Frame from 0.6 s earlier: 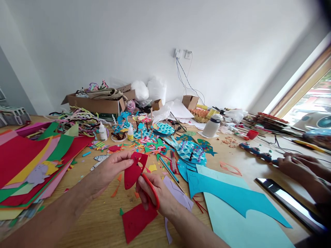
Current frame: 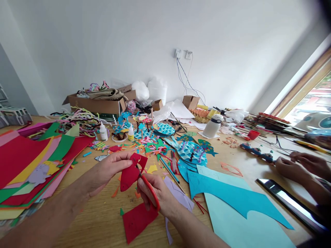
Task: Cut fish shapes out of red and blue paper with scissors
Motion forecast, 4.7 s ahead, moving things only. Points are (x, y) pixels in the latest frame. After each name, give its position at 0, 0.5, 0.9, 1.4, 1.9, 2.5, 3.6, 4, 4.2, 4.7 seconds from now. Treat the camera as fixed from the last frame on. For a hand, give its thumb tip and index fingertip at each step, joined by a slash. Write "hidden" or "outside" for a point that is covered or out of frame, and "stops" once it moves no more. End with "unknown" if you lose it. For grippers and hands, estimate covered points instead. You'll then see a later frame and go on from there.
red-handled scissors: (146, 184) (146, 183) (146, 184) (145, 184) (144, 185) (143, 186) (141, 190) (150, 175) (152, 170) (149, 162)
red paper fish cutout: (130, 174) (129, 174) (129, 175) (128, 176) (126, 180) (121, 183) (111, 188) (116, 182) (124, 175) (130, 183)
left hand: (136, 162)/(139, 165) (136, 161)/(137, 166) (136, 163)/(138, 166) (136, 163)/(136, 167) (136, 166)/(137, 171) (133, 169)/(134, 173) (127, 176)/(130, 179) (129, 168)/(123, 172) (133, 159)/(128, 163) (134, 160)/(128, 162)
right hand: (136, 178)/(140, 193) (134, 178)/(140, 194) (136, 178)/(139, 194) (135, 178)/(142, 194) (134, 181)/(141, 196) (132, 184)/(140, 195) (131, 189)/(139, 201) (142, 171)/(144, 186) (140, 174)/(145, 173) (132, 178)/(142, 166)

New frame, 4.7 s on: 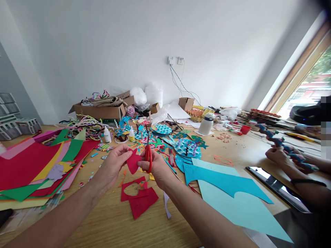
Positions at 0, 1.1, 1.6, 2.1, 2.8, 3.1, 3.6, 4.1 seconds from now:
red-handled scissors: (148, 153) (148, 161) (161, 174) (170, 175) (165, 186) (166, 185) (166, 186) (176, 181)
red paper fish cutout: (133, 162) (119, 171) (56, 166) (57, 169) (58, 173) stops
red paper offcut with fish-shaped hole: (133, 189) (133, 189) (133, 189) (133, 189) (133, 189) (137, 186) (135, 182) (130, 171)
left hand: (136, 152)/(132, 153) (118, 165)/(115, 166) (56, 164)/(57, 165) unknown
right hand: (135, 164)/(142, 157) (142, 172)/(144, 166) (152, 186)/(155, 180) (162, 187)/(164, 181) (167, 192)/(167, 192) (166, 191)/(168, 191) (166, 192)/(168, 193) (170, 184)/(172, 185)

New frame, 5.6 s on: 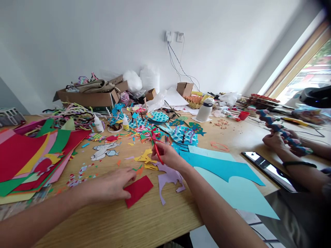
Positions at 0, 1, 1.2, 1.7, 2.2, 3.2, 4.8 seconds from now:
red-handled scissors: (157, 150) (144, 168) (150, 153) (142, 145) (147, 140) (151, 144) (187, 163)
red paper rectangle: (139, 191) (138, 182) (135, 163) (126, 149) (131, 140) (135, 145) (127, 189)
left hand: (128, 194)/(133, 188) (122, 179)/(124, 174) (109, 157)/(115, 158) (131, 148)/(132, 148) (134, 137)/(134, 136) (124, 132)/(133, 136) (114, 192)/(121, 184)
right hand: (151, 159)/(152, 155) (148, 178)/(146, 175) (144, 167)/(146, 161) (131, 155)/(138, 151) (136, 147)/(142, 144) (140, 150)/(144, 146) (190, 164)/(190, 165)

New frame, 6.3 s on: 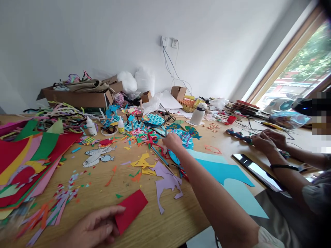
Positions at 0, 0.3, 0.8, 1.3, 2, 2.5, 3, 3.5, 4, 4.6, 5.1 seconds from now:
clear pen with black ends: (163, 138) (166, 138) (167, 198) (154, 226) (150, 230) (148, 230) (147, 231) (147, 231) (147, 232) (151, 231) (148, 227)
right hand: (164, 139)/(166, 140) (169, 141)/(167, 136) (158, 202)/(160, 188) (143, 219)/(139, 222) (139, 224)/(134, 224) (137, 225)/(131, 226) (138, 224)/(130, 227) (137, 225)/(130, 227) (138, 223)/(132, 225) (142, 222)/(136, 224) (138, 218)/(133, 220)

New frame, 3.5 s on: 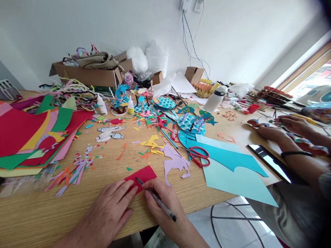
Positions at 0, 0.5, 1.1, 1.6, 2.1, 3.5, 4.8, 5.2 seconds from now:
clear pen with black ends: (156, 199) (156, 200) (159, 199) (157, 196) (156, 200) (156, 200) (158, 192) (157, 191)
right hand: (147, 193)/(140, 194) (148, 192)/(142, 193) (151, 192)/(146, 192) (147, 188)/(143, 189) (142, 189)/(139, 191) (146, 187)/(141, 189) (144, 182)/(141, 185) (144, 182)/(141, 184)

